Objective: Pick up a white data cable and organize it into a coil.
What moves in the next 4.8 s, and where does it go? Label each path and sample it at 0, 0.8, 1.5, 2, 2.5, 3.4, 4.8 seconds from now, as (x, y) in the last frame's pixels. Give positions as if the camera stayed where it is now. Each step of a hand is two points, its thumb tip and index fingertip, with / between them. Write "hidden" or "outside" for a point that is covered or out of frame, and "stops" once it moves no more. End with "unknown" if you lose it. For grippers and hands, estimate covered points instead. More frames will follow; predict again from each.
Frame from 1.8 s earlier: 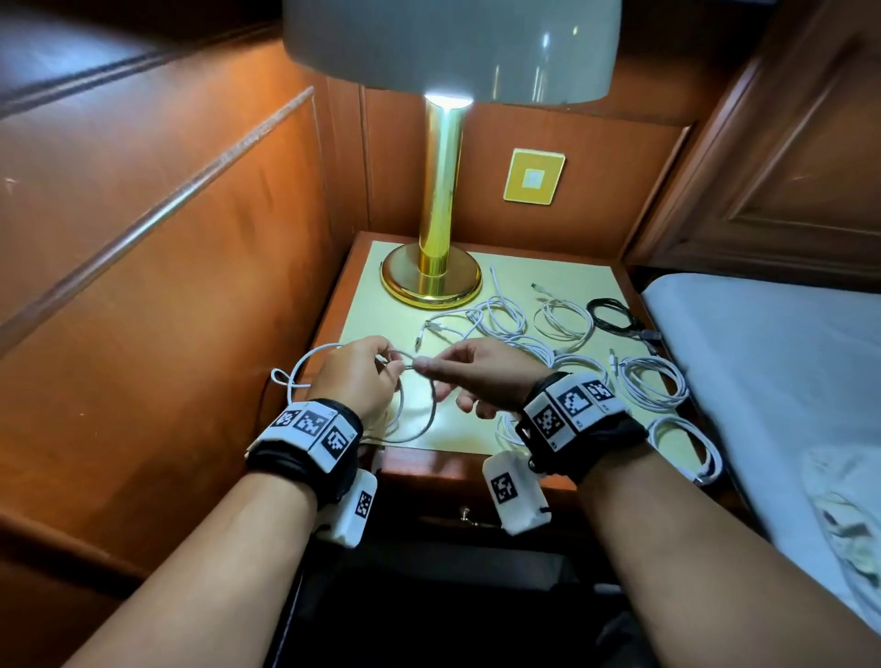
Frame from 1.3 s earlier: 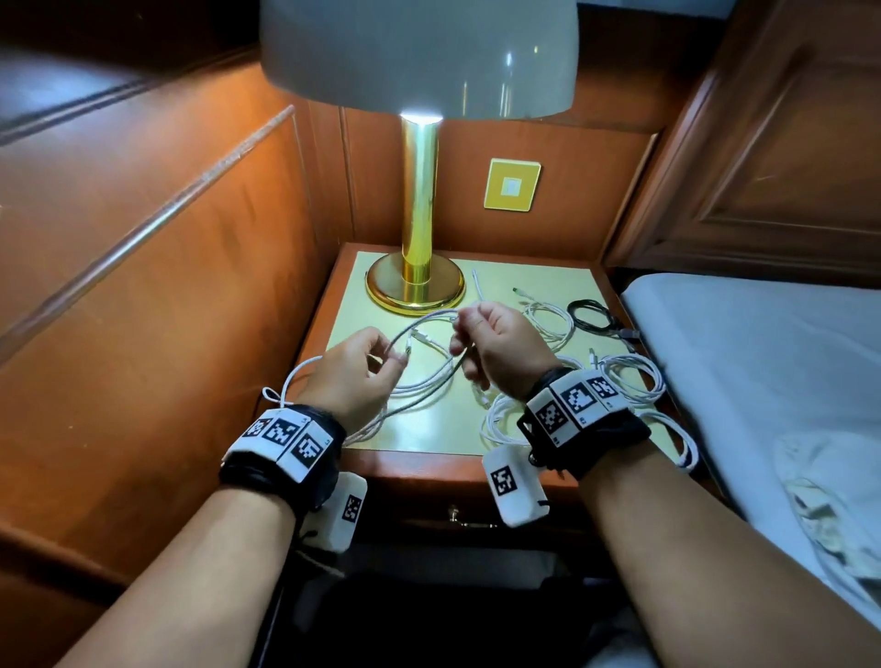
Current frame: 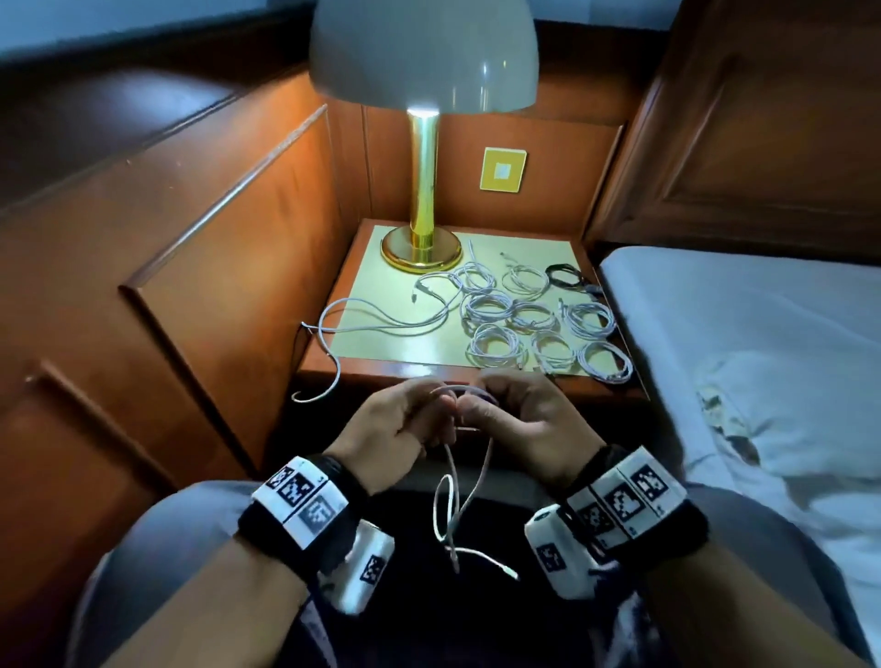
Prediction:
white data cable: (463, 461) (511, 529) (457, 398) (510, 463) (483, 450) (494, 448) (493, 465)
left hand: (445, 393)/(455, 402) (503, 486)/(506, 438) (430, 397)/(416, 400) (485, 465)/(498, 460) (473, 440)/(484, 442) (487, 433)/(490, 456) (496, 441)/(503, 446)
right hand: (462, 402)/(478, 426) (537, 471)/(526, 497) (583, 417)/(575, 419) (557, 432)/(539, 423) (510, 467)/(508, 441) (519, 448)/(539, 451) (511, 468)/(504, 455)

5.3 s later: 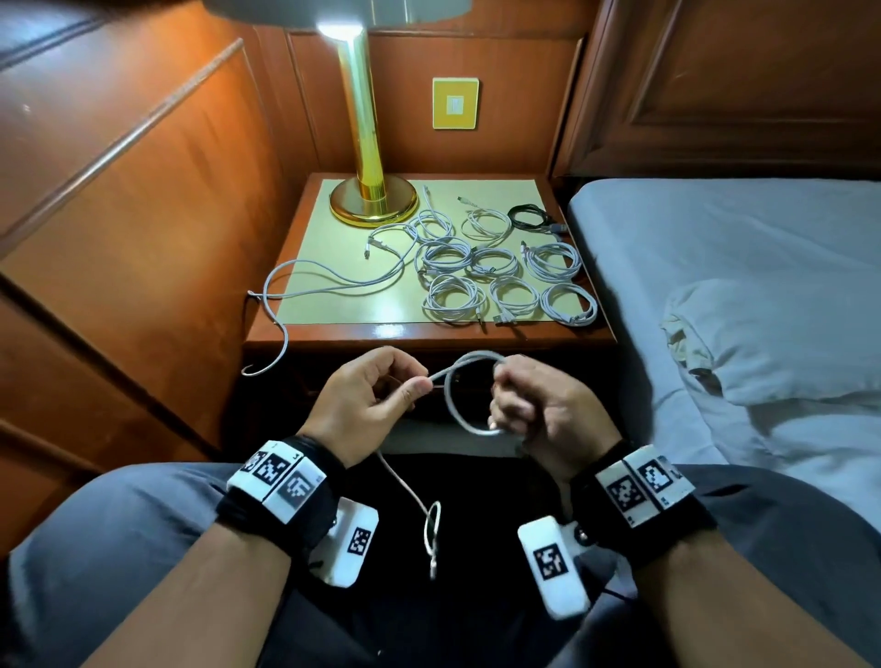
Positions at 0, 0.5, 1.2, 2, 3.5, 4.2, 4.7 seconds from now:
white data cable: (461, 393) (480, 389) (494, 383) (487, 385) (475, 417) (458, 406) (466, 404)
left hand: (425, 381)/(421, 380) (424, 410)/(444, 408) (385, 360)/(390, 355) (465, 445)/(484, 459) (456, 407)/(456, 379) (436, 378)/(436, 369) (426, 382)/(432, 369)
right hand: (508, 365)/(505, 378) (528, 352)/(520, 359) (537, 335)/(537, 365) (505, 363)/(498, 390) (469, 387)/(470, 396) (494, 366)/(481, 391) (499, 365)/(491, 389)

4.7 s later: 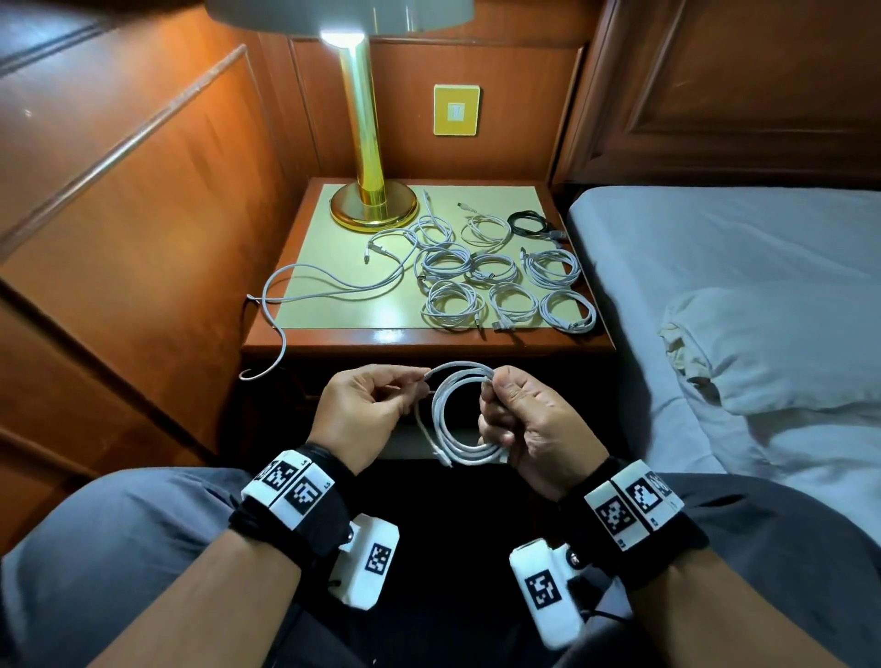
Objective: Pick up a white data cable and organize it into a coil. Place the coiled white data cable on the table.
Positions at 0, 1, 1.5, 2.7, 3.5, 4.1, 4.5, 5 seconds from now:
white data cable: (464, 412) (466, 394) (471, 395) (460, 388) (431, 281) (410, 263) (367, 263) (372, 292)
white data cable: (322, 287) (322, 287) (322, 287) (322, 287) (322, 287) (332, 231) (232, 224) (254, 217)
left hand: (424, 388)/(430, 376) (457, 412)/(431, 394) (441, 425)/(435, 401) (434, 383)/(435, 386) (349, 299)/(343, 285) (305, 257)/(305, 264) (219, 232)/(225, 243) (251, 224)/(256, 236)
right hand: (497, 373)/(489, 397) (485, 378)/(482, 391) (492, 371)/(488, 379) (482, 377)/(478, 384) (451, 274)/(456, 284) (425, 255)/(430, 265) (382, 264)/(386, 269) (380, 250)/(401, 248)

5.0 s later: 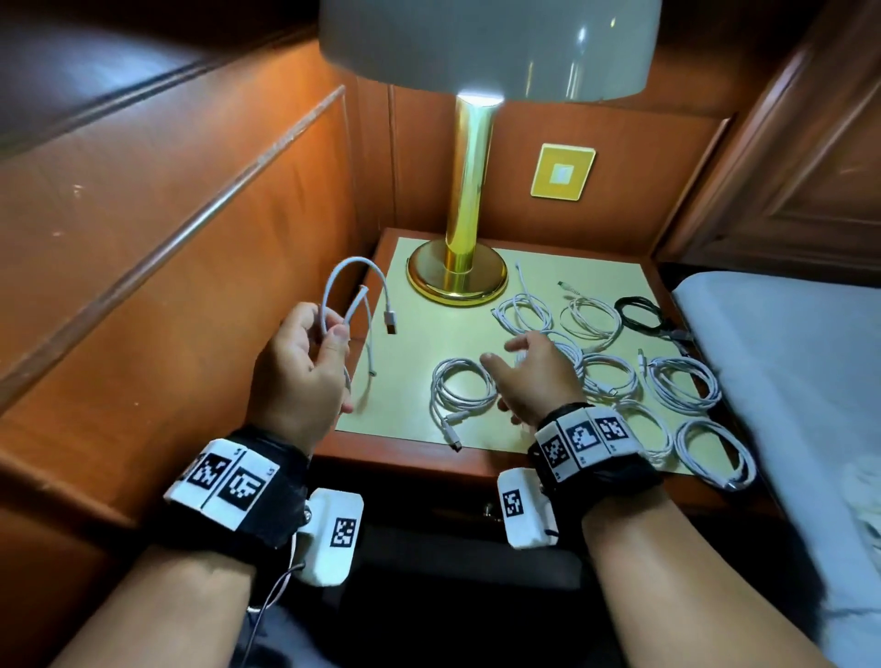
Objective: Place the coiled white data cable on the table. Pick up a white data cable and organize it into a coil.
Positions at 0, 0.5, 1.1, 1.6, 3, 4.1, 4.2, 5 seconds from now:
white data cable: (344, 310) (412, 345) (574, 456) (670, 613) (601, 586) (645, 548) (642, 573) outside
left hand: (341, 323)/(345, 338) (397, 361)/(401, 368) (435, 512)/(464, 516) (522, 584)/(533, 591) (409, 529)/(409, 483) (485, 542)/(491, 561) (510, 584)/(527, 597) (591, 632)/(564, 641)
right hand: (484, 351)/(506, 347) (431, 355)/(444, 361) (713, 486)/(717, 493) (802, 640)/(783, 636) (761, 651)/outside outside outside outside/(624, 647)

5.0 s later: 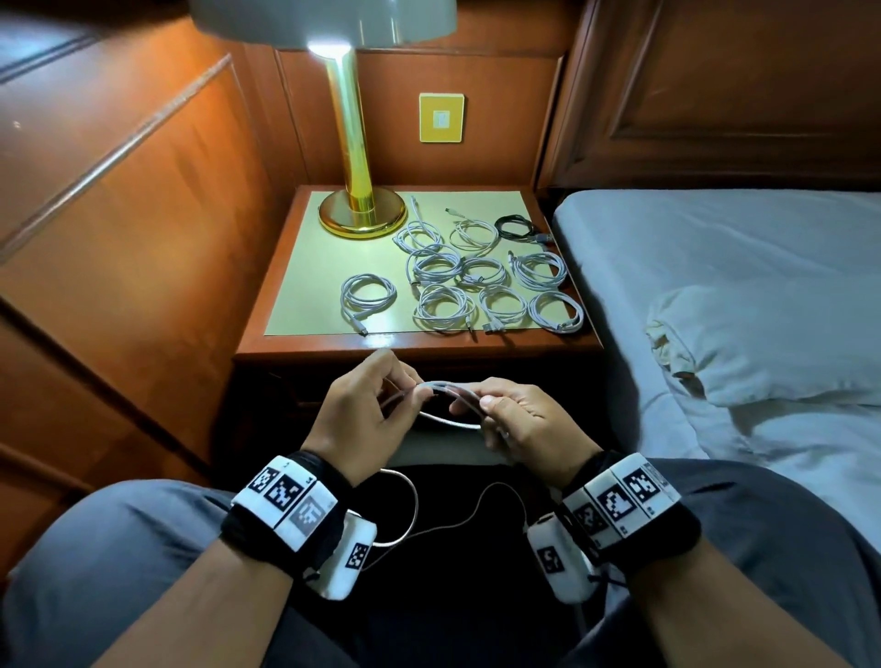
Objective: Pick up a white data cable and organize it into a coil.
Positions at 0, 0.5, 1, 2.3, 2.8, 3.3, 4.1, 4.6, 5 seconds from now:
white data cable: (443, 404) (437, 401) (443, 404) (455, 429) (492, 317) (464, 420) (495, 370) (482, 400) (496, 334)
left hand: (424, 389)/(402, 391) (432, 395)/(420, 384) (423, 385)/(426, 373) (434, 391)/(446, 375) (365, 358)/(374, 353) (450, 404)/(427, 396) (389, 364)/(392, 364) (468, 437)/(472, 430) (369, 355)/(373, 374)
right hand: (484, 399)/(446, 395) (466, 410)/(475, 411) (476, 389)/(473, 395) (473, 391)/(463, 421) (585, 317)/(572, 329) (470, 389)/(471, 424) (555, 324)/(550, 346) (493, 369)/(493, 391) (543, 346)/(538, 370)

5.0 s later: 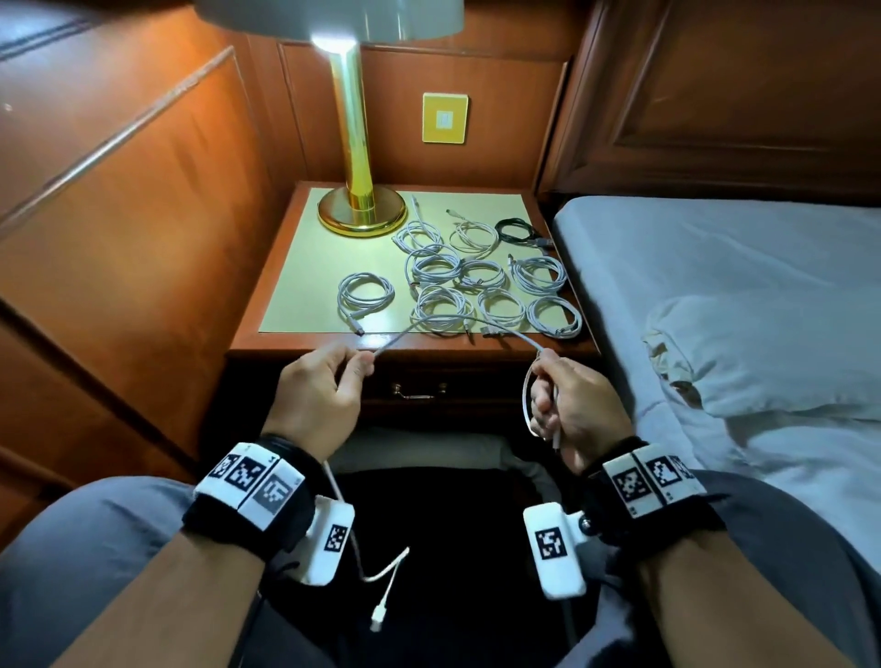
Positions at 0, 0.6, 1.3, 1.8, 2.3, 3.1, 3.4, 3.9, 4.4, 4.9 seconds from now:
white data cable: (496, 337) (484, 398) (455, 418) (475, 398) (549, 355) (467, 436) (458, 421) (458, 407) (466, 399) (492, 385)
left hand: (366, 355)/(369, 375) (443, 417)/(435, 428) (439, 397)/(440, 401) (408, 377)/(420, 360) (367, 384)/(388, 385) (416, 383)/(430, 368) (427, 380)/(433, 372) (436, 422)/(450, 386) (424, 418)/(419, 383) (464, 441)/(449, 403)
right hand: (542, 351)/(537, 376) (467, 397)/(479, 424) (487, 362)/(497, 396) (524, 341)/(522, 377) (611, 323)/(590, 353) (490, 369)/(513, 411) (493, 361)/(510, 407) (490, 352)/(487, 405) (511, 345)/(483, 361) (547, 328)/(536, 374)

